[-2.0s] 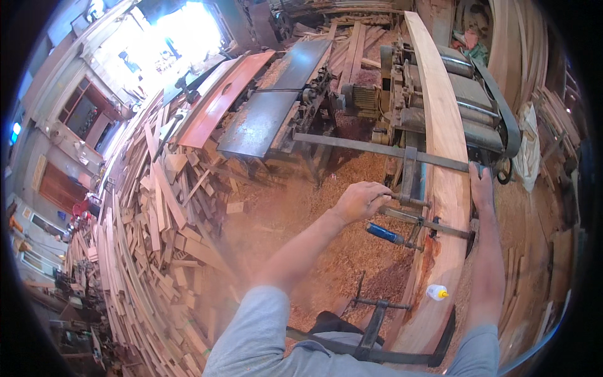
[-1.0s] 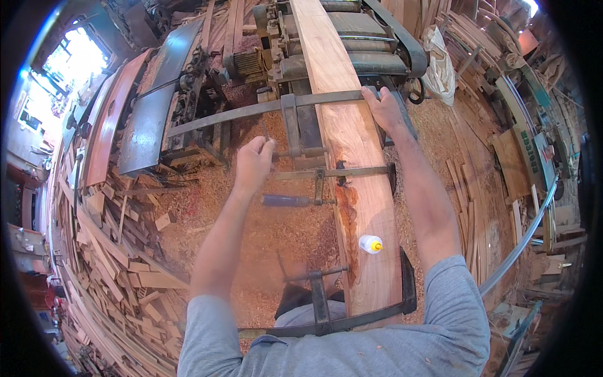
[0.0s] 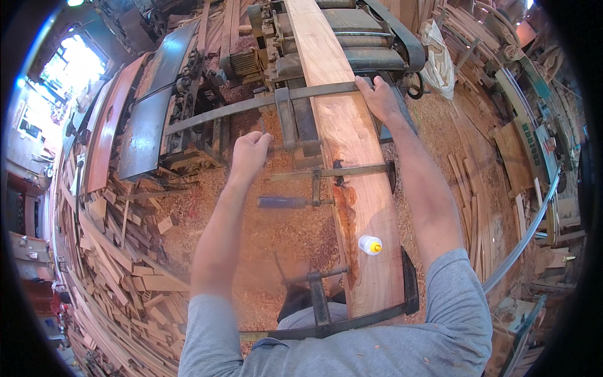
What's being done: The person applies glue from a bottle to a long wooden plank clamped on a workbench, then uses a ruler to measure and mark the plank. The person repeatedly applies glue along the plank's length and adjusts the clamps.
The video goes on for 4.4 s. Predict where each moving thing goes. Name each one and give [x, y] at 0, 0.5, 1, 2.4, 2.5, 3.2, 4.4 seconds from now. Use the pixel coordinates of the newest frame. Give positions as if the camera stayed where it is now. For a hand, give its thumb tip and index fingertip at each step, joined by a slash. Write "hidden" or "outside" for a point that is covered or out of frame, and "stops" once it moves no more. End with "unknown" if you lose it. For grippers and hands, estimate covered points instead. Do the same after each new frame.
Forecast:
white glue bottle with yellow nozzle: [370, 245] [370, 245] [370, 245] [370, 245] [370, 245] [370, 245] [306, 145]
left hand: [269, 135]/[270, 147] [269, 135]/[271, 144] [270, 135]/[273, 142] [267, 148]/[261, 138] [268, 150]/[260, 136] [355, 257]/[371, 223] [313, 154]/[300, 140]
right hand: [357, 80]/[373, 82] [357, 78]/[371, 80] [356, 78]/[369, 80] [357, 83]/[365, 89] [357, 83]/[365, 89] [357, 80]/[364, 86] [353, 80]/[359, 87]

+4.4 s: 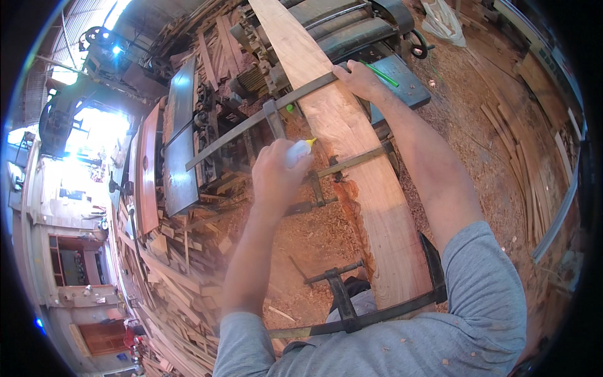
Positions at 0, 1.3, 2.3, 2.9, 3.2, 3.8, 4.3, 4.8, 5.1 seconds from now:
white glue bottle with yellow nozzle: [298, 152] [306, 158] [310, 164] [306, 160] [299, 147] [309, 188] [322, 206] [332, 234] [337, 250]
left hand: [308, 157]/[293, 148] [315, 164]/[299, 155] [315, 170]/[300, 160] [313, 163]/[297, 156] [308, 150]/[292, 145] [316, 194]/[304, 183] [328, 212]/[315, 201] [339, 242]/[326, 228] [342, 256]/[331, 245]

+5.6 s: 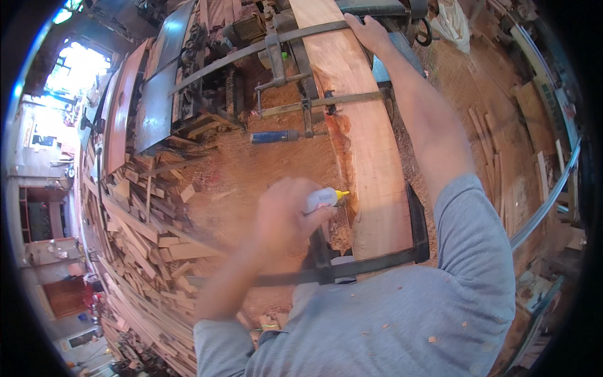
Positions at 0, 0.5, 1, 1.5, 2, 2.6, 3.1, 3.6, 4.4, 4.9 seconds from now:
white glue bottle with yellow nozzle: [323, 199] [200, 209] [188, 217] [185, 218] [187, 218] [189, 217] stops
long wooden plank: [347, 72] [347, 72] [318, 84] [319, 82] [318, 82] [320, 80] stops
left hand: [322, 206]/[315, 193] [208, 222]/[199, 198] [194, 222]/[189, 210] [189, 222]/[187, 211] [192, 222]/[190, 212] [193, 220]/[192, 211] stops
right hand: [346, 20]/[367, 18] [458, 163]/[465, 176] [439, 207]/[446, 226] [438, 206]/[444, 224] [438, 207]/[443, 226] [438, 207]/[444, 228] [438, 207]/[444, 226] stops

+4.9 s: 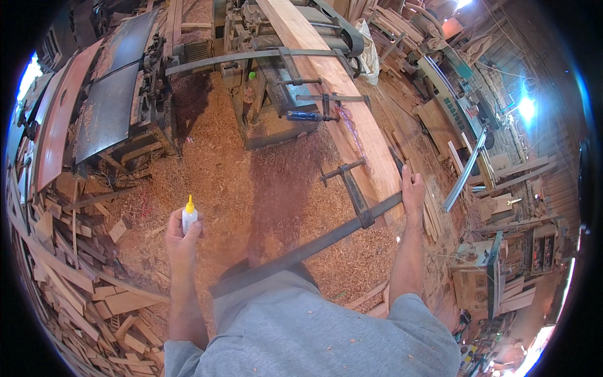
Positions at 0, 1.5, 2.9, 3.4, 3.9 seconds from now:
white glue bottle with yellow nozzle: [189, 217] [261, 211] hidden [342, 168] [359, 158]
long wooden plank: [335, 85] [337, 88] [334, 78] [348, 83] [354, 80]
long steel bar clamp: [283, 52] [284, 52] [282, 40] [309, 26] [322, 21]
long dark steel bar clamp: [366, 218] [345, 227] [351, 232] [371, 215] [374, 199]
small blue-handled clamp: [326, 99] [321, 99] [315, 94] [339, 82] [347, 76]
left hand: [196, 220]/[192, 211] [270, 211]/[270, 208] [340, 180]/[340, 177] [354, 161]/[348, 157] [373, 153]/[365, 147]
right hand: [405, 167]/[407, 183] [395, 174]/[398, 186] [389, 185]/[376, 181] [386, 183]/[369, 182] [380, 180]/[360, 184]

